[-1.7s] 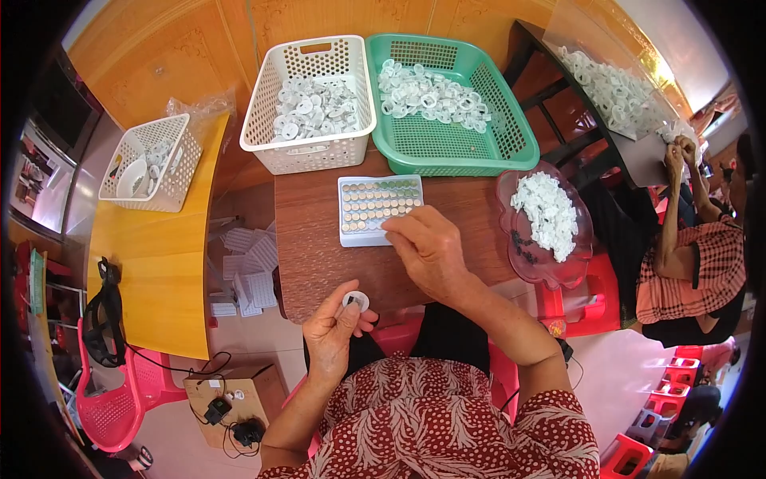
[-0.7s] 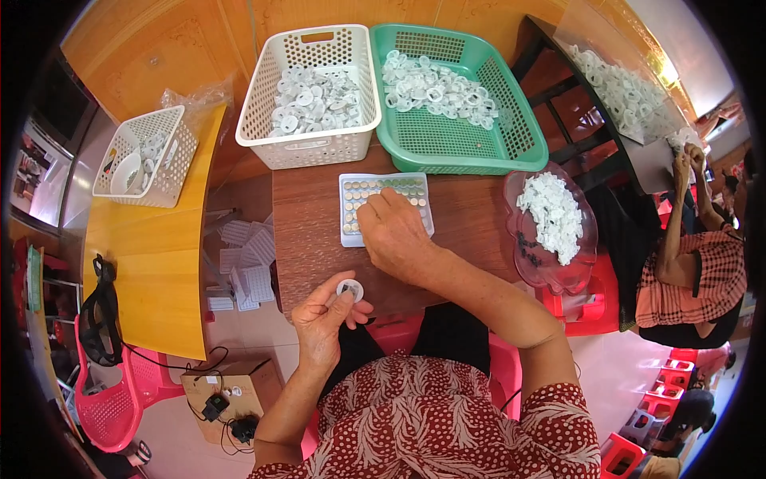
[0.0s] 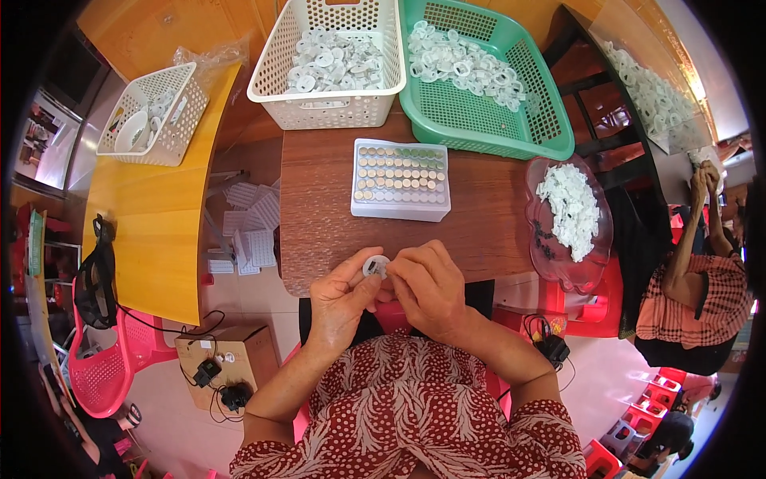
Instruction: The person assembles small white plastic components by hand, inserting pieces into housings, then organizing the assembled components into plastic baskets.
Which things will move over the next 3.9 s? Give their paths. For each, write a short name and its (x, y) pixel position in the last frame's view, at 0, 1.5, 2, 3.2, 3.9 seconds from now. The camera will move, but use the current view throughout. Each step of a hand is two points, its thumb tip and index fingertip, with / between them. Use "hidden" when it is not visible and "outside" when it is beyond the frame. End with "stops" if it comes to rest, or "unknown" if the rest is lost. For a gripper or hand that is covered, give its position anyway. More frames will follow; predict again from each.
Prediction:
round white plastic housing: (376, 267) (383, 284) (366, 281) (363, 269) (379, 276)
left hand: (378, 277)/(378, 248) (387, 298)/(383, 270) (370, 285)/(368, 266) (365, 273)/(365, 254) (380, 288)/(376, 258)
right hand: (395, 274)/(395, 264) (391, 288)/(398, 279) (394, 265)/(400, 256) (380, 195)/(381, 195) (398, 282)/(399, 273)

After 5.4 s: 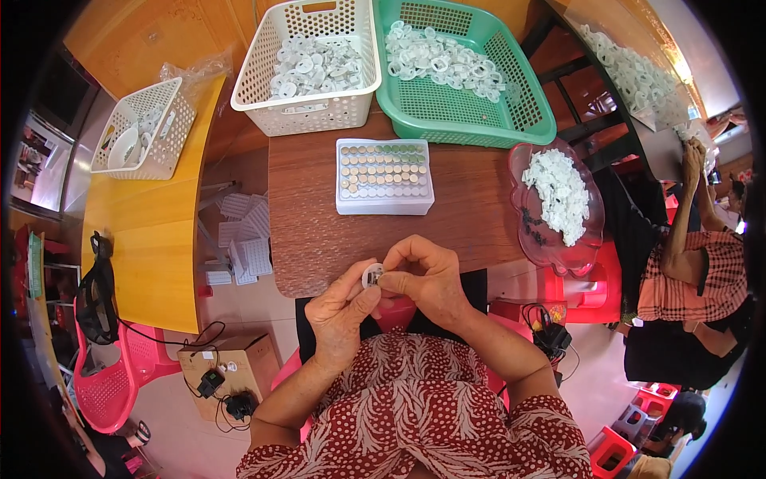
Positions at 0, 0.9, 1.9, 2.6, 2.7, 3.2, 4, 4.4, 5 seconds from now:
round white plastic housing: (372, 275) (376, 270) (370, 272) (405, 274) (405, 278) (406, 278) (433, 246) (423, 267) (421, 277)
small white plastic cover: hidden hidden hidden hidden hidden hidden (457, 262) (439, 291) (436, 276)
left hand: (376, 287)/(370, 258) (378, 274)/(378, 257) (370, 264)/(371, 253) (408, 275)/(404, 261) (409, 278)/(404, 263) (411, 280)/(408, 265) (445, 267)/(433, 231) (431, 285)/(427, 255) (426, 294)/(422, 259)
right hand: (381, 275)/(390, 269) (389, 270)/(389, 264) (562, 238)/(567, 231) (547, 226)/(545, 218) (543, 228)/(542, 221) (544, 220)/(546, 216) (465, 260)/(469, 251) (441, 296)/(443, 280) (445, 277)/(449, 266)

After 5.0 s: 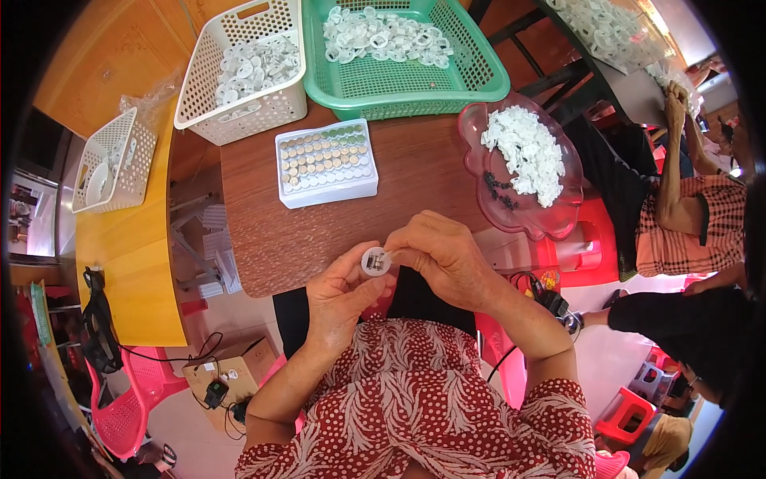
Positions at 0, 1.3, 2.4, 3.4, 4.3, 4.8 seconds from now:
round white plastic housing: (376, 261) (372, 266) (369, 271) (361, 269) (346, 276) hidden
left hand: (382, 278)/(375, 242) (381, 277)/(378, 249) (376, 282)/(376, 255) (354, 276)/(362, 258) (340, 277)/(342, 259) (205, 67)/(200, 63)
right hand: (397, 257)/(398, 246) (390, 270)/(382, 262) (382, 295)/(385, 280) (367, 276)/(372, 262) (356, 277)/(356, 270) (422, 254)/(417, 243)

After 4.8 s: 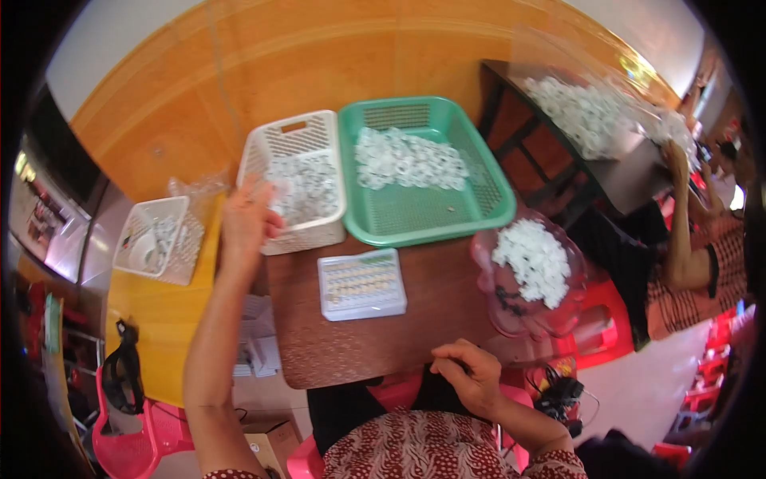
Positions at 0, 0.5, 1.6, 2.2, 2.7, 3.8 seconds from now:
round white plastic housing: hidden hidden hidden hidden (434, 213) (396, 351)
left hand: (273, 189)/(266, 180) (380, 369)/(377, 349) (396, 358)/(399, 347) (399, 366)/(401, 353) (399, 359)/(403, 351) (383, 356)/(392, 339)
right hand: (445, 359)/(441, 351) (479, 351)/(482, 339) (469, 190)/(466, 188) (436, 193)/(435, 194) (446, 213)/(445, 209) (410, 346)/(408, 348)

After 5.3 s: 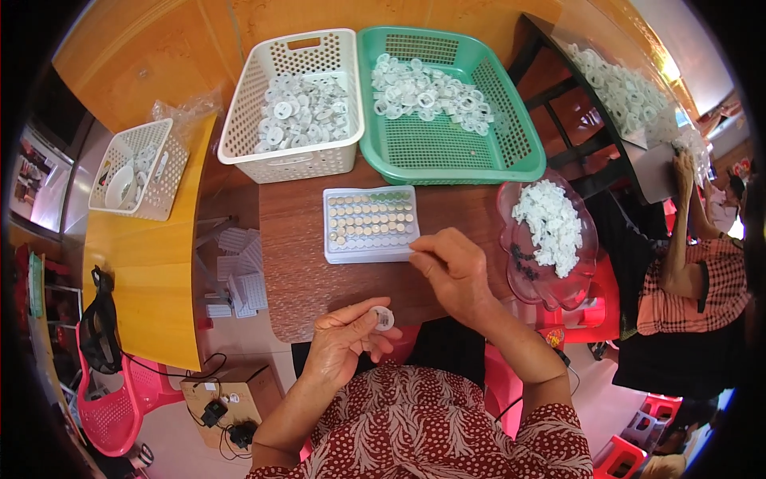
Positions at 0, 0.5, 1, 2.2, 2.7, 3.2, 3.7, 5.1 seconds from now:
round white plastic housing: (382, 319) (354, 307) (343, 302) (398, 315) (403, 320) (400, 320) (403, 323) (390, 322)
silver button battery: (340, 241) hidden hidden hidden (409, 318) (411, 321) (407, 324) hidden
left hand: (371, 313)/(386, 302) (344, 303)/(357, 291) (332, 299)/(344, 285) (391, 325)/(393, 300) (394, 327)/(400, 303) (400, 332)/(399, 304) (403, 336)/(403, 310) (392, 323)/(392, 311)
right hand: (411, 263)/(414, 254) (345, 245)/(355, 246) (352, 243)/(359, 246) (411, 328)/(414, 314) (420, 321)/(423, 319) (422, 324)/(424, 320) (414, 344)/(421, 331) (508, 162)/(509, 163)

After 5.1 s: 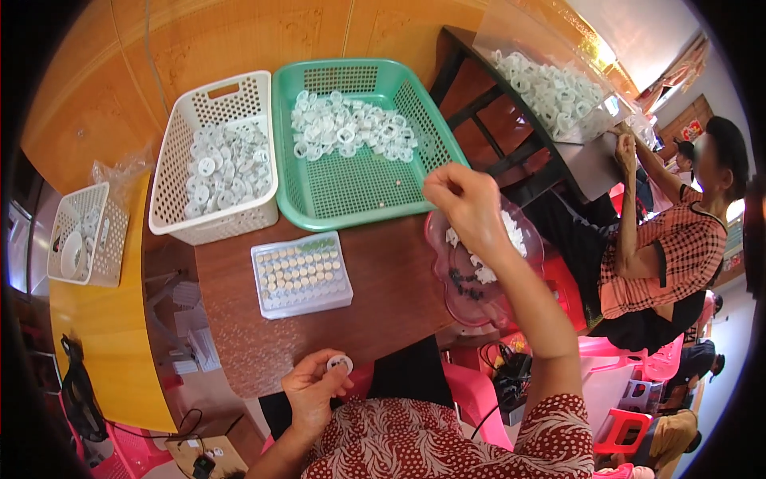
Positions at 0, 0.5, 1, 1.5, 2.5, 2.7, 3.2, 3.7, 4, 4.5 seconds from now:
round white plastic housing: (340, 365) (342, 360) (342, 356) (331, 337) (341, 375) (345, 378) (348, 385) stops
silver button battery: (397, 183) hidden hidden hidden (348, 385) (348, 390) hidden hidden hidden hidden
left hand: (342, 366)/(340, 355) (345, 361)/(344, 349) (345, 357)/(343, 347) (342, 349)/(329, 328) (341, 385)/(337, 360) (342, 388)/(339, 363) (348, 396)/(345, 370) (350, 399)/(346, 373) stops
right hand: (432, 191)/(435, 191) (405, 182)/(401, 179) (403, 181)/(401, 177) (368, 288)/(363, 276) (357, 377)/(354, 370) (359, 383)/(357, 379) (366, 391)/(360, 386) (363, 390)/(361, 388) (363, 390)/(360, 388) (365, 383)/(362, 379)

